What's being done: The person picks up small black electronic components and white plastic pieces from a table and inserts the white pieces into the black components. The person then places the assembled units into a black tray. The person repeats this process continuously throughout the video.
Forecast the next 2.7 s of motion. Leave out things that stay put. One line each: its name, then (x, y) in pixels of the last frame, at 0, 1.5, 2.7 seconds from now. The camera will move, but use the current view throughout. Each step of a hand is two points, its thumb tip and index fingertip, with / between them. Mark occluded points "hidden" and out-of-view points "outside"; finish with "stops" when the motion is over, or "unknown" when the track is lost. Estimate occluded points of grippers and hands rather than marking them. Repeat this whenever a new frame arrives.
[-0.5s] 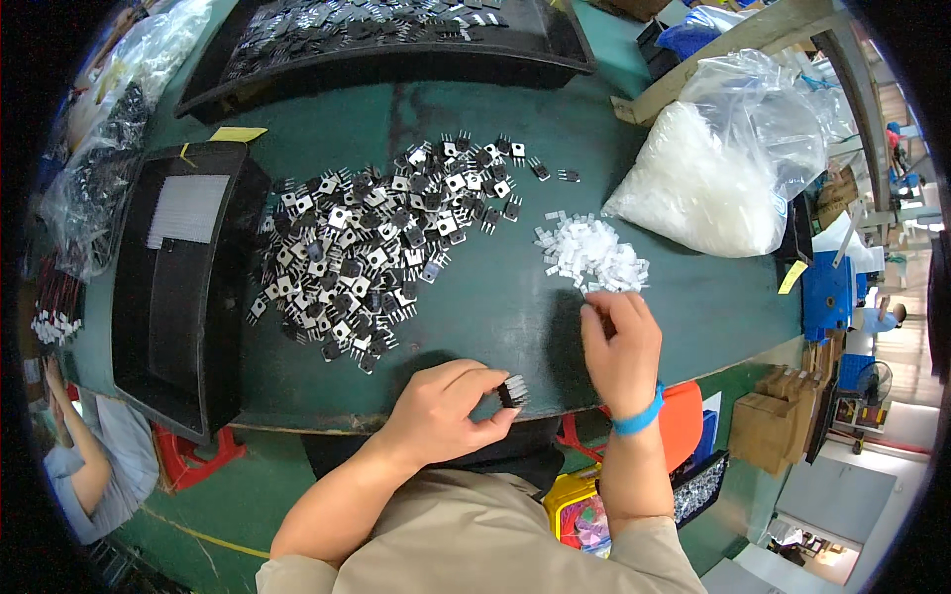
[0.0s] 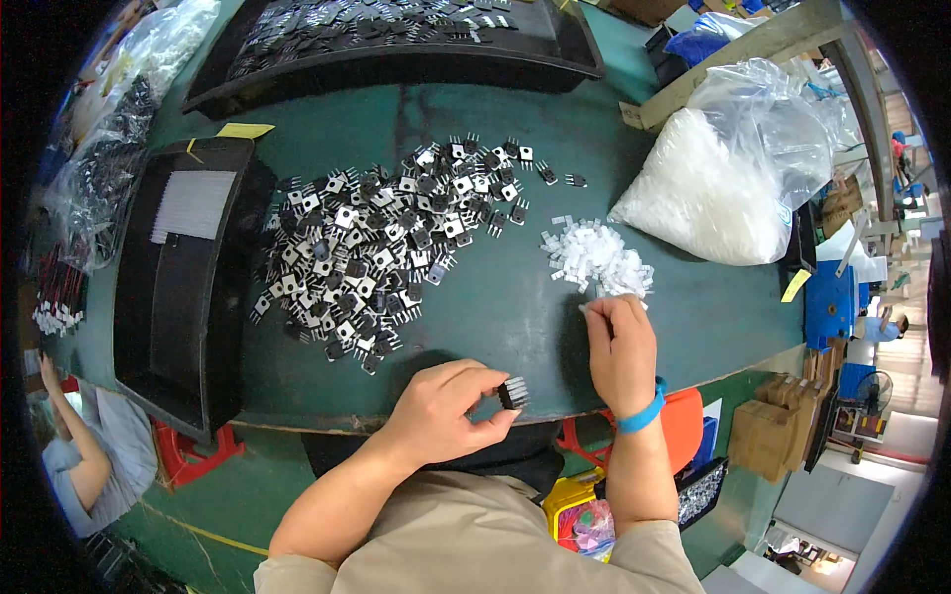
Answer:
small white plastic sleeve: (584, 307) (548, 390) (560, 362)
right hand: (592, 315)/(595, 310) (558, 410)/(552, 394) (564, 367)/(571, 360)

